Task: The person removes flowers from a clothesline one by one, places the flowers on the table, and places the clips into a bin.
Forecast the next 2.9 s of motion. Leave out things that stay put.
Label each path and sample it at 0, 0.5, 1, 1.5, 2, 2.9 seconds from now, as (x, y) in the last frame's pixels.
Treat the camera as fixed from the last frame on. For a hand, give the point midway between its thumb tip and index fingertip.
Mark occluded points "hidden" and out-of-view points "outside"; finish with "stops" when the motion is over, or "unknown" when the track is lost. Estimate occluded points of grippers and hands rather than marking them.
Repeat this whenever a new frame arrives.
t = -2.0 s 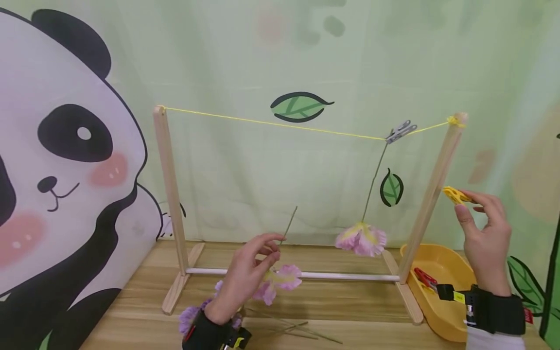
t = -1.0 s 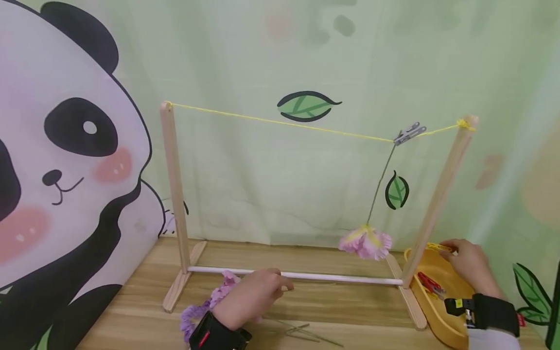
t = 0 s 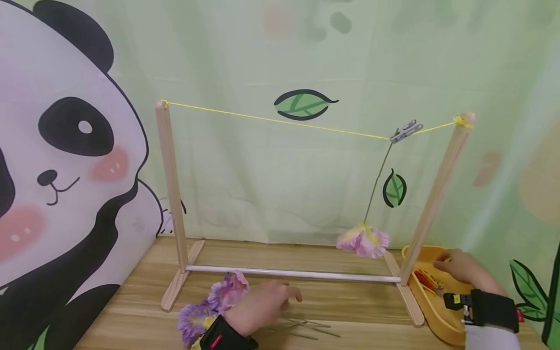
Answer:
left hand: (291, 292) (299, 280) (301, 254) (315, 233) (338, 201) (360, 189)
right hand: (419, 257) (416, 237) (396, 215) (393, 201) (395, 168) (393, 129)

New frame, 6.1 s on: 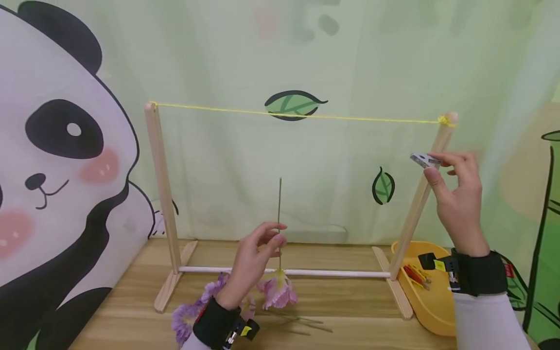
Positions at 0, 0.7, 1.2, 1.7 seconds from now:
gray clothespin: (425, 160) (450, 197) (446, 209) (428, 241)
pink and yellow artificial flower with stem: (278, 289) (272, 289) (255, 297) (220, 285)
left hand: (281, 228) (283, 234) (289, 242) (291, 265)
right hand: (413, 164) (435, 195) (431, 208) (412, 235)

